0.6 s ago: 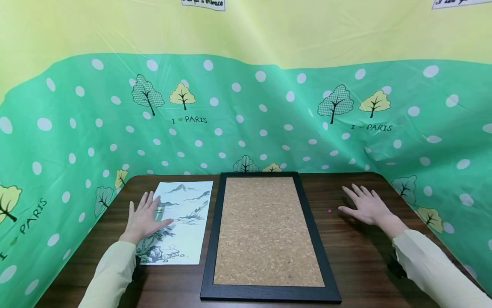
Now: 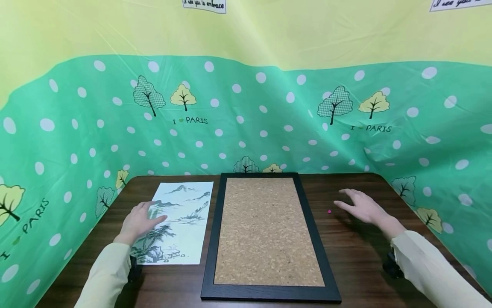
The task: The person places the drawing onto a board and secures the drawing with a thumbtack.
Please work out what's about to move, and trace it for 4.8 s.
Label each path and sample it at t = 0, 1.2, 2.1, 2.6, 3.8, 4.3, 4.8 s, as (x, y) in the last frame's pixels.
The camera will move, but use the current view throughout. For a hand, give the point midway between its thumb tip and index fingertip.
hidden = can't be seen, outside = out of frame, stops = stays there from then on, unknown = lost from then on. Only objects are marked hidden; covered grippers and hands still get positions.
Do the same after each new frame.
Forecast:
ink landscape drawing on white paper: (178, 220) (178, 220) (171, 219) (168, 208) (246, 215) (262, 225) (266, 229)
left hand: (164, 211) (156, 227) (141, 223) (140, 216) (222, 216) (236, 223) (239, 229)
right hand: (347, 197) (337, 209) stops

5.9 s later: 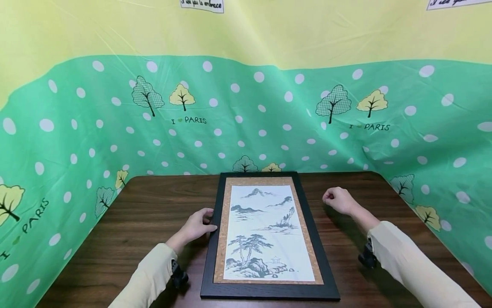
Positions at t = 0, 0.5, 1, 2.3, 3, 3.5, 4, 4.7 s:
small pink thumbtack: hidden (314, 191) (288, 182) (259, 188) stops
right hand: (333, 201) (323, 191) (296, 184) (267, 187) (267, 188) (269, 185) (290, 182) (326, 191)

